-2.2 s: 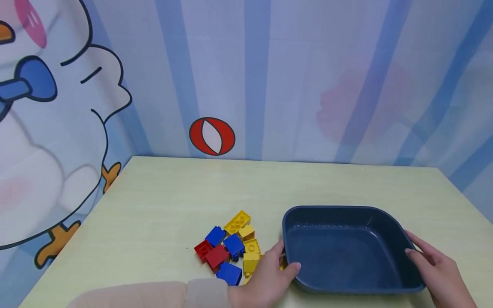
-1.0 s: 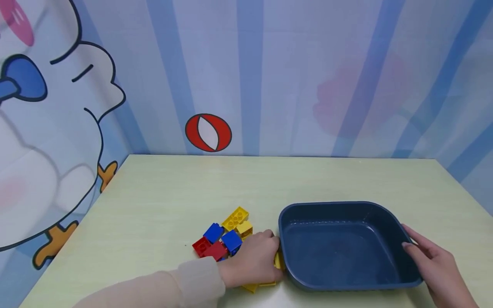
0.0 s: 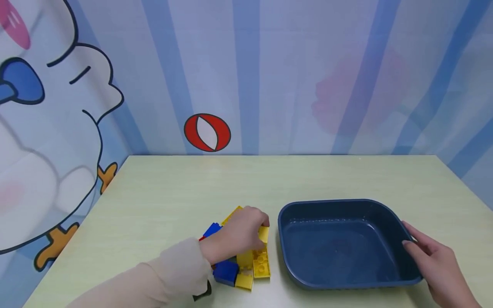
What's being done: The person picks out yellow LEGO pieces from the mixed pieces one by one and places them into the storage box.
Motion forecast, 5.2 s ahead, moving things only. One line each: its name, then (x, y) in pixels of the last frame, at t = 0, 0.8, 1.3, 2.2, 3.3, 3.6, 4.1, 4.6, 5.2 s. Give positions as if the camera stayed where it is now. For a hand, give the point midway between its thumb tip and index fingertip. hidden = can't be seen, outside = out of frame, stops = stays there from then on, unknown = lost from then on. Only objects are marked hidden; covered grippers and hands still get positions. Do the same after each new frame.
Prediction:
small yellow LEGO brick: (263, 234) (308, 245) (305, 254) stops
left hand: (267, 229) (304, 240) (299, 249) (307, 246) (253, 200) (239, 202) (241, 212) (242, 216) (242, 216)

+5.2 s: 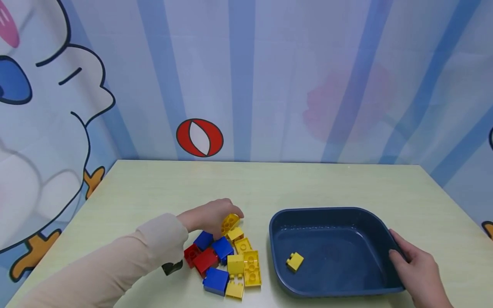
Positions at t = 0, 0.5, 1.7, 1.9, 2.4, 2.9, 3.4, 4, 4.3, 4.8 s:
long flat yellow LEGO piece: (230, 223) (230, 226) (228, 216) (228, 215) (232, 218) (241, 217) (243, 218) (253, 216) (256, 218) (263, 218)
left hand: (233, 223) (234, 227) (231, 218) (233, 218) (237, 219) (244, 219) (247, 219) (254, 217) (256, 219) (262, 219)

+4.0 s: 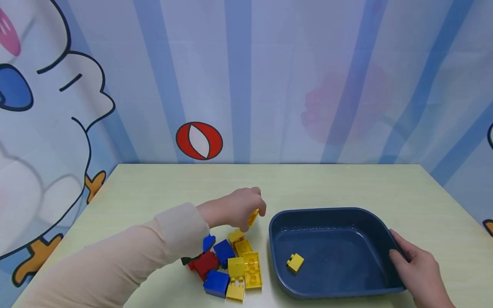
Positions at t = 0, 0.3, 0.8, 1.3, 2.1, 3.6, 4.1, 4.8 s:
long flat yellow LEGO piece: (253, 217) (256, 220) (262, 219) (270, 221) (291, 226) (353, 257) (358, 274) (360, 275)
left hand: (254, 218) (256, 220) (262, 221) (268, 222) (286, 225) (343, 255) (349, 270) (352, 273)

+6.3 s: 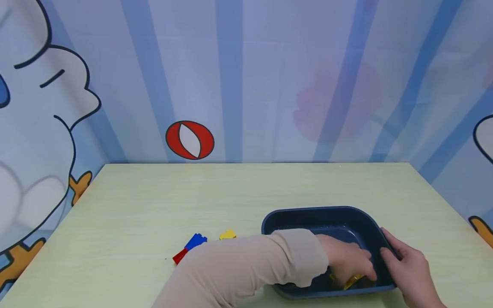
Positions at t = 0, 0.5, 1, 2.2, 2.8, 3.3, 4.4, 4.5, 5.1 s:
small yellow LEGO brick: (227, 235) (227, 235) (227, 235) (227, 235) (227, 235) (230, 235) (240, 220) (242, 217) (260, 217)
left hand: (346, 277) (348, 275) (334, 269) (257, 233) (235, 235) (234, 236) (244, 221) (246, 219) (262, 220)

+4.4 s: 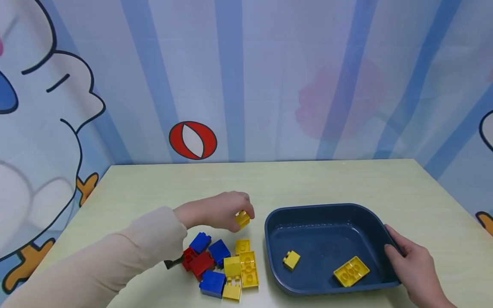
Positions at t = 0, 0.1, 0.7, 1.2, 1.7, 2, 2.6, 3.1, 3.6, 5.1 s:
small yellow LEGO brick: (243, 219) (244, 216) (263, 215) (282, 214) (308, 223) (313, 229) (328, 243) (326, 259) (326, 265) (323, 267)
left hand: (247, 219) (249, 218) (264, 218) (283, 217) (305, 224) (310, 230) (323, 244) (320, 258) (322, 265) (319, 261)

